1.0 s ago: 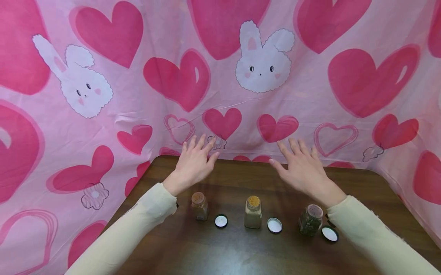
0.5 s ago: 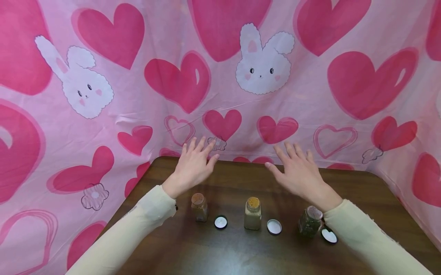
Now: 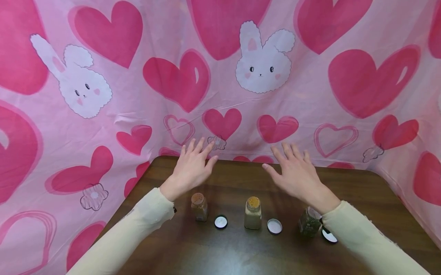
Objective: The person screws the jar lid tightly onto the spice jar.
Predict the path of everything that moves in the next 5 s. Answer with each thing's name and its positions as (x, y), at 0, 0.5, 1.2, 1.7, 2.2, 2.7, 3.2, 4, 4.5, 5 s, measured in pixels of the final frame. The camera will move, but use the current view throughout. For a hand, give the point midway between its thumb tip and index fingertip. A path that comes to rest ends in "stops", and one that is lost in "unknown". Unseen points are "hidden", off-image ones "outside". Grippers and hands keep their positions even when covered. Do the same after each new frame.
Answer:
left hand: (215, 151) (214, 152) (211, 154) (209, 155) (209, 153) (208, 152) (205, 154) (202, 159) (201, 161) (200, 162)
right hand: (268, 158) (265, 159) (260, 163) (258, 165) (256, 166) (251, 164) (248, 166) (243, 169) (239, 172) (235, 174)

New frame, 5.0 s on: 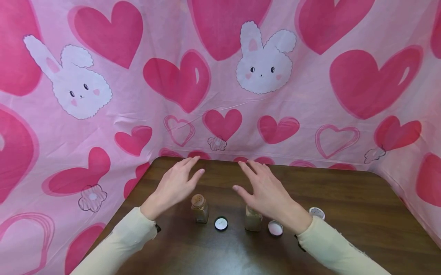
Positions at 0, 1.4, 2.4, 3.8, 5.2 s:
left hand: (201, 165) (198, 173) (198, 185) (197, 205) (198, 212)
right hand: (237, 177) (227, 188) (221, 198) (218, 207) (214, 216)

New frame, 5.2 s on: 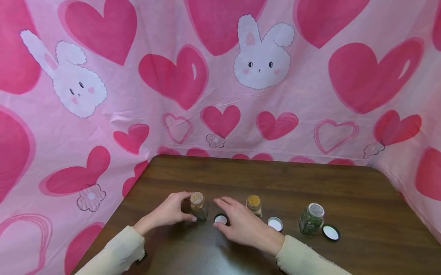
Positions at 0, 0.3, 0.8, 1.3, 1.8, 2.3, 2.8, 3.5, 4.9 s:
right hand: (213, 214) (214, 217) (214, 222) (215, 222) (216, 223) (217, 224) (216, 226) stops

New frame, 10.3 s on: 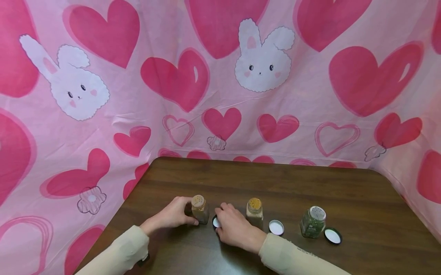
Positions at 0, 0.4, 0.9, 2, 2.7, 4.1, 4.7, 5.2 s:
black jar lid with white liner: (217, 222) (217, 220) (216, 219) (216, 215) (214, 211) (211, 207) stops
right hand: (217, 227) (216, 225) (216, 224) (214, 219) (213, 215) (208, 210) stops

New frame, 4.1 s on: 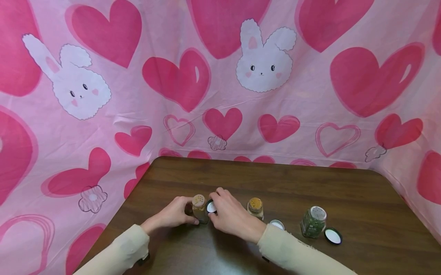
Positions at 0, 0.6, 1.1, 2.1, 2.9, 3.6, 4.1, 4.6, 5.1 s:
black jar lid with white liner: (212, 206) (210, 205) (210, 205) (210, 204) (208, 203) (208, 202) (207, 201) (205, 201) (202, 200)
right hand: (209, 209) (208, 209) (208, 208) (207, 207) (203, 204) (202, 204) (201, 202) (199, 202) (197, 202)

